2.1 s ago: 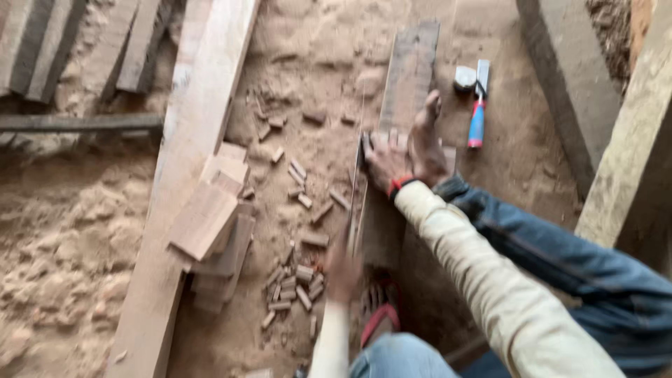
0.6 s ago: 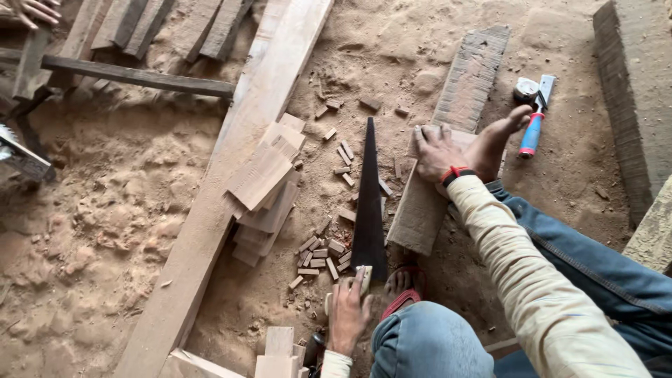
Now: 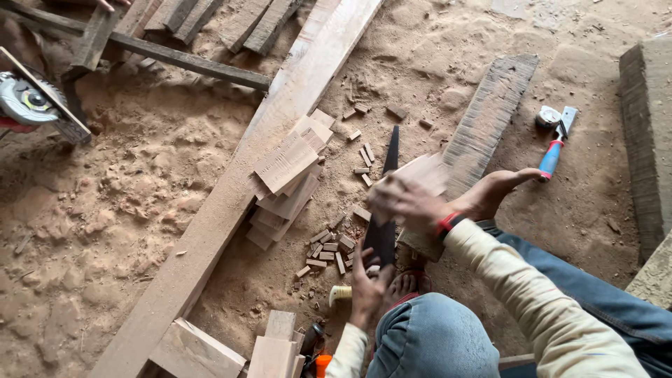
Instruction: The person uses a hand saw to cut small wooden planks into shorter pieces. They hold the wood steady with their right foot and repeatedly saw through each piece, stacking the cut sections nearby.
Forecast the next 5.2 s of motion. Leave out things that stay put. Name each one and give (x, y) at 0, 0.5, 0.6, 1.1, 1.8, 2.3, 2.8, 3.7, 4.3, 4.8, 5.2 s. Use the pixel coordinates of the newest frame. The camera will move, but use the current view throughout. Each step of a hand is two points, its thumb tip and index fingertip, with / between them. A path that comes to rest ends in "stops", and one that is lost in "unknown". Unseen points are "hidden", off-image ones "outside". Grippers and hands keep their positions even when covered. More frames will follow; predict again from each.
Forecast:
hand saw with cream handle: (382, 233) (382, 233) (382, 233) (382, 233) (382, 233) (382, 233) (382, 233) (379, 229) (405, 192) (420, 171) (418, 175)
short wooden block with tenon ends: (412, 182) (369, 209) (372, 203) (324, 183) (339, 203) stops
short wooden block with tenon ends: (273, 356) (273, 356) (273, 356) (273, 356) (269, 364) (359, 227) (482, 104) (487, 170) (487, 173) stops
left hand: (389, 267)/(362, 243) (357, 248)/(344, 238) (355, 240)/(345, 229) (311, 224)/(293, 218) outside/(253, 352) (374, 255)/(333, 208) (392, 222)/(372, 191) (362, 290)/(360, 259) (395, 244)/(388, 222) (408, 223)/(401, 200) (408, 225)/(401, 201)
right hand: (398, 217)/(370, 202) (361, 248)/(331, 237) (365, 243)/(334, 231) (436, 186)/(435, 171) (436, 201)/(435, 181) (418, 195)/(412, 178) (500, 87)/(515, 52) (424, 178)/(434, 142) (424, 179)/(435, 144) (422, 183)/(433, 148) (423, 185)/(431, 151)

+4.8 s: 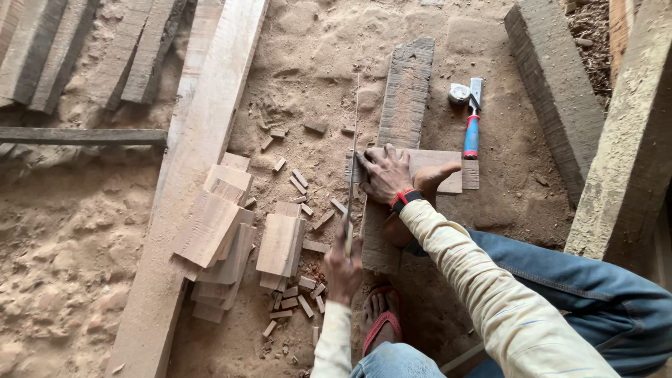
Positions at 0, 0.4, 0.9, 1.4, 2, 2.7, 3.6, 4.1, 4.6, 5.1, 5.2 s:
hand saw with cream handle: (352, 184) (350, 190) (354, 147) (350, 198) (343, 239) (343, 235) (353, 141) (347, 216) (344, 262) (351, 181) (346, 238)
left hand: (357, 238)/(343, 216) (357, 241)/(343, 218) (362, 201)/(348, 182) (358, 251)/(343, 226) (346, 307)/(335, 285) (346, 312)/(341, 293) (359, 197)/(339, 179) (354, 281)/(339, 258) (353, 337)/(333, 318) (360, 247)/(347, 225) (355, 308)/(340, 286)

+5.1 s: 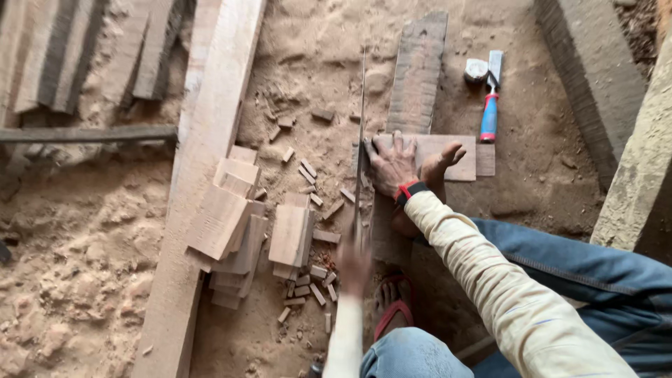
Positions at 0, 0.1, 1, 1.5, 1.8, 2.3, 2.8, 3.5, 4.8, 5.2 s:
hand saw with cream handle: (360, 168) (357, 226) (357, 238) (356, 230) (357, 242) (367, 126) (365, 137) (358, 276) (347, 246) (359, 159)
left hand: (372, 235)/(358, 213) (367, 295)/(353, 274) (361, 307)/(344, 285) (364, 292)/(350, 269) (362, 318)/(347, 297) (370, 181)/(356, 161) (370, 186)/(354, 163) (355, 339)/(339, 314) (350, 310)/(344, 293) (365, 220)/(352, 194)

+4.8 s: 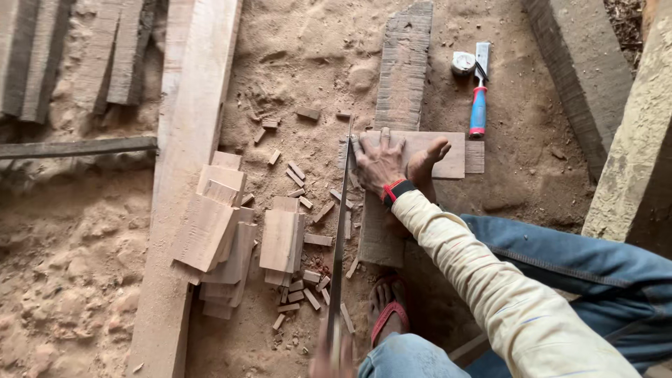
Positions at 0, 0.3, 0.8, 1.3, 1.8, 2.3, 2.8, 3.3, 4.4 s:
hand saw with cream handle: (339, 247) (346, 159) (337, 255) (347, 223) (348, 131) (345, 193) (345, 260) (344, 211) (346, 150)
left hand: (344, 312)/(338, 294) (355, 221)/(341, 194) (340, 329)/(328, 307) (352, 299)/(344, 274) (355, 193)/(339, 176) (353, 252)/(339, 231) (355, 351)/(336, 328) (355, 280)/(337, 259) (354, 220)/(339, 195)
right hand: (360, 167)/(355, 141) (359, 162)/(352, 136) (361, 167)/(351, 144) (361, 167)/(356, 138) (362, 158)/(352, 133) (360, 165)/(350, 137) (358, 165)/(351, 142) (361, 163)/(351, 137) (362, 154)/(351, 137)

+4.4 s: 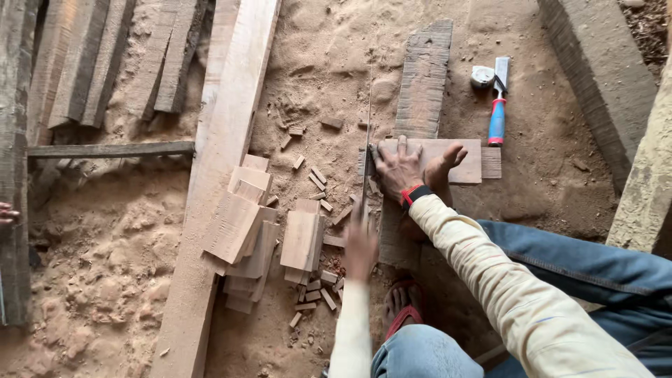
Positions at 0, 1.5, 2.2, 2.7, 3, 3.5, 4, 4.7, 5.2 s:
hand saw with cream handle: (368, 158) (364, 246) (358, 256) (372, 244) (345, 252) (371, 258) (371, 256) (371, 235) (373, 160)
left hand: (373, 225)/(359, 200) (366, 320)/(351, 295) (363, 341)/(345, 312) (373, 295)/(358, 271) (352, 323)/(341, 296) (374, 348)/(362, 326) (378, 338)/(365, 315) (378, 309)/(362, 282) (377, 197)/(368, 179)
right hand: (383, 163)/(373, 146) (378, 176)/(376, 143) (378, 177)/(378, 142) (387, 175)/(379, 144) (383, 164)/(384, 132) (383, 172)/(378, 143) (383, 172)/(380, 142) (381, 171)/(374, 140) (388, 169)/(376, 145)

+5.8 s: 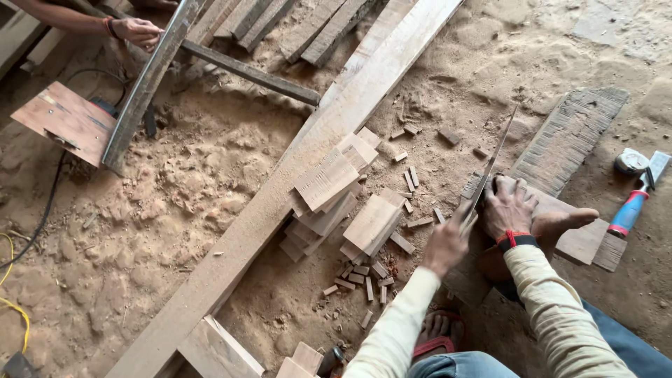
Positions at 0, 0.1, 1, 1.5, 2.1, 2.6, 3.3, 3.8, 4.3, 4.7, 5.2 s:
hand saw with cream handle: (489, 168) (488, 172) (448, 248) (457, 236) (407, 251) (411, 296) (421, 251) (429, 248) (442, 244) (457, 232) (471, 220)
short wooden block with tenon ends: (542, 217) (542, 218) (539, 219) (536, 217) (542, 218) (574, 196) (555, 202) (546, 222) (542, 223) (544, 225) (545, 229)
left hand: (468, 231)/(469, 204) (466, 234)/(467, 207) (424, 317)/(421, 288) (445, 279)/(444, 250) (400, 313)/(390, 287) (411, 328)/(401, 299) (407, 326)/(395, 300) (411, 325)/(403, 302) (424, 309)/(419, 281) (432, 301)/(426, 273) (448, 285)/(443, 256)
right hand: (487, 204)/(491, 178) (485, 203)/(490, 178) (476, 210)/(483, 176) (479, 208)/(479, 178) (621, 251)/(636, 253) (639, 193)/(633, 200) (507, 181)/(518, 149) (488, 223)/(512, 174) (471, 216)/(492, 180) (473, 218)/(490, 179) (475, 219)/(487, 184)

